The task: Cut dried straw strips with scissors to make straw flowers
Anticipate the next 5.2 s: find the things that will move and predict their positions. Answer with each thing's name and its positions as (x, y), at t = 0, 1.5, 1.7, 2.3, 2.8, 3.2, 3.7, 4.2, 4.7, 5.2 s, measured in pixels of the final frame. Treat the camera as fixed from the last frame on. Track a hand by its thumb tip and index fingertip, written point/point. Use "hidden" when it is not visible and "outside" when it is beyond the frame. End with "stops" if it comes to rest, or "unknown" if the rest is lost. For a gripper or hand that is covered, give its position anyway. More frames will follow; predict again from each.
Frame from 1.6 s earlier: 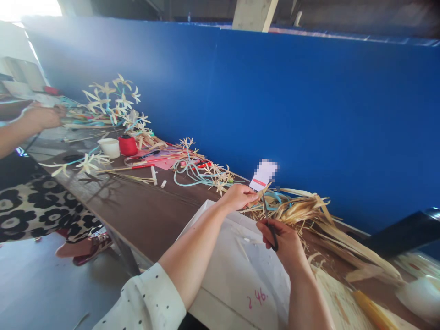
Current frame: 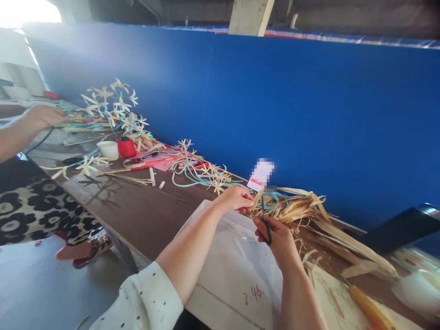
black-handled scissors: (265, 223) (275, 224) (281, 223) (284, 224) (284, 224) (284, 223) (283, 223) (259, 223) stops
dried straw strip: (258, 198) (258, 194) (269, 213) (273, 215) (272, 215) (270, 216) (270, 213) (252, 188) (256, 191) (263, 189)
left hand: (254, 203)/(254, 204) (254, 200)/(254, 199) (265, 215)/(265, 214) (274, 215)/(267, 216) (272, 219)/(268, 217) (268, 216)/(266, 214) (264, 213)/(264, 211) (247, 191)/(247, 191) (249, 193)/(249, 194) (252, 197)/(253, 197)
right hand: (257, 220)/(255, 221) (267, 215)/(269, 211) (275, 214)/(280, 210) (276, 217)/(280, 212) (277, 216)/(281, 211) (277, 216)/(282, 211) (277, 215)/(280, 211) (251, 223)/(249, 221) stops

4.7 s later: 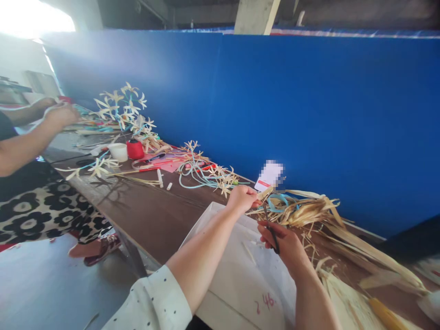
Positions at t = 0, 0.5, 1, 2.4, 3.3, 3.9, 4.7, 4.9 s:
black-handled scissors: (270, 228) (270, 229) (270, 229) (292, 229) (297, 230) (295, 228) (272, 229) (272, 228)
dried straw strip: (265, 194) (273, 192) (269, 193) (284, 219) (286, 217) (280, 201) (265, 188) (267, 191)
left hand: (258, 196)/(258, 197) (262, 200)/(262, 200) (263, 200)/(263, 200) (281, 222)/(279, 221) (286, 220)/(279, 216) (273, 209)/(271, 208) (258, 194)/(259, 194) (261, 196)/(261, 197)
right hand: (261, 227)/(259, 224) (260, 228)/(260, 223) (261, 227)/(260, 222) (289, 219)/(291, 218) (290, 220)/(295, 215) (287, 219)/(285, 214) (265, 227)/(259, 223) (265, 227)/(260, 223)

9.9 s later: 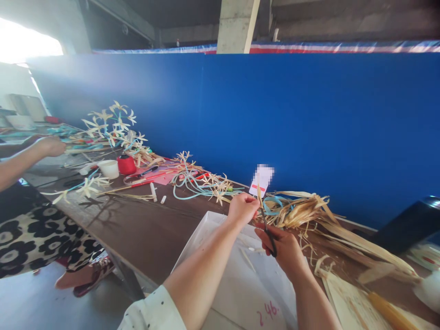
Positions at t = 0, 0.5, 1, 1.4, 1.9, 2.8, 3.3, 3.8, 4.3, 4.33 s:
black-handled scissors: (267, 231) (266, 231) (267, 231) (268, 231) (269, 231) (268, 233) (269, 234) (267, 236) (287, 231) (283, 230)
dried straw strip: (259, 193) (258, 195) (260, 198) (261, 201) (262, 203) (262, 206) (261, 206) (260, 207) (263, 210) (265, 211)
right hand: (259, 230)/(256, 225) (258, 229)/(255, 225) (259, 229)/(257, 224) (259, 229)/(257, 224) (260, 228)/(258, 223) (259, 229)/(257, 225) (258, 230)/(257, 225) (257, 231)/(256, 226) (279, 223)/(282, 214) (277, 223)/(280, 214)

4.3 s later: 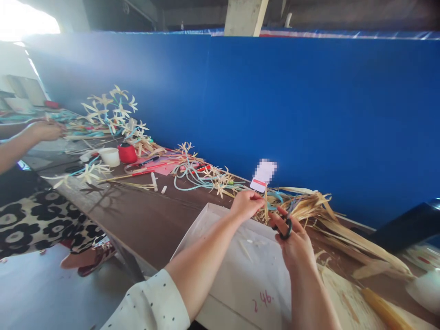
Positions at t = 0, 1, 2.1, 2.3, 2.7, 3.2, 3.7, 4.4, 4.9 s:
black-handled scissors: (283, 225) (290, 229) (290, 228) (287, 226) (280, 225) (274, 220) (272, 221) (278, 225) (264, 231)
dried straw strip: (266, 205) (285, 212) (285, 205) (278, 204) (263, 208) (259, 211) (261, 210) (263, 209) (250, 198)
left hand: (263, 200)/(262, 201) (263, 209)/(259, 206) (261, 229)/(260, 228) (266, 214)/(261, 215) (262, 212)/(260, 213) (251, 207)/(252, 205) (259, 209)/(259, 208) (264, 212)/(261, 210) (247, 203)/(247, 204)
right hand: (277, 218)/(281, 209) (286, 220)/(291, 215) (284, 217)/(288, 211) (280, 217)/(283, 210) (272, 217)/(273, 208) (268, 223)/(272, 208) (265, 223)/(267, 210) (267, 221)/(268, 209) (259, 232)/(250, 224)

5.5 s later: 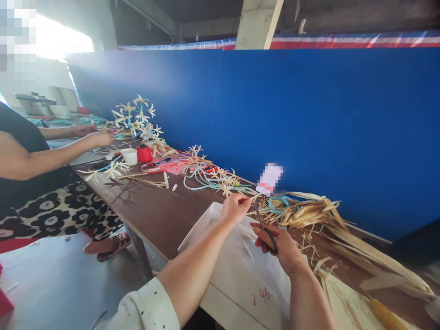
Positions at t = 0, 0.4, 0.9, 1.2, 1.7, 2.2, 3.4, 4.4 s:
black-handled scissors: (265, 229) (267, 229) (269, 227) (279, 225) (285, 226) stops
dried straw strip: (254, 199) (256, 202) (256, 205) (262, 211) (271, 218) (271, 218) stops
left hand: (250, 201)/(251, 203) (254, 204)/(254, 207) (256, 204)/(255, 207) (258, 207)/(257, 209) (271, 225)/(267, 227) (269, 218)/(266, 221) (270, 215)/(267, 218) (269, 213)/(265, 219)
right hand: (257, 229)/(252, 225) (258, 227)/(253, 223) (261, 226)/(257, 224) (270, 218)/(269, 216) (273, 219)/(277, 210) (278, 219)/(281, 212) (277, 219)/(280, 209) (276, 218)/(280, 209)

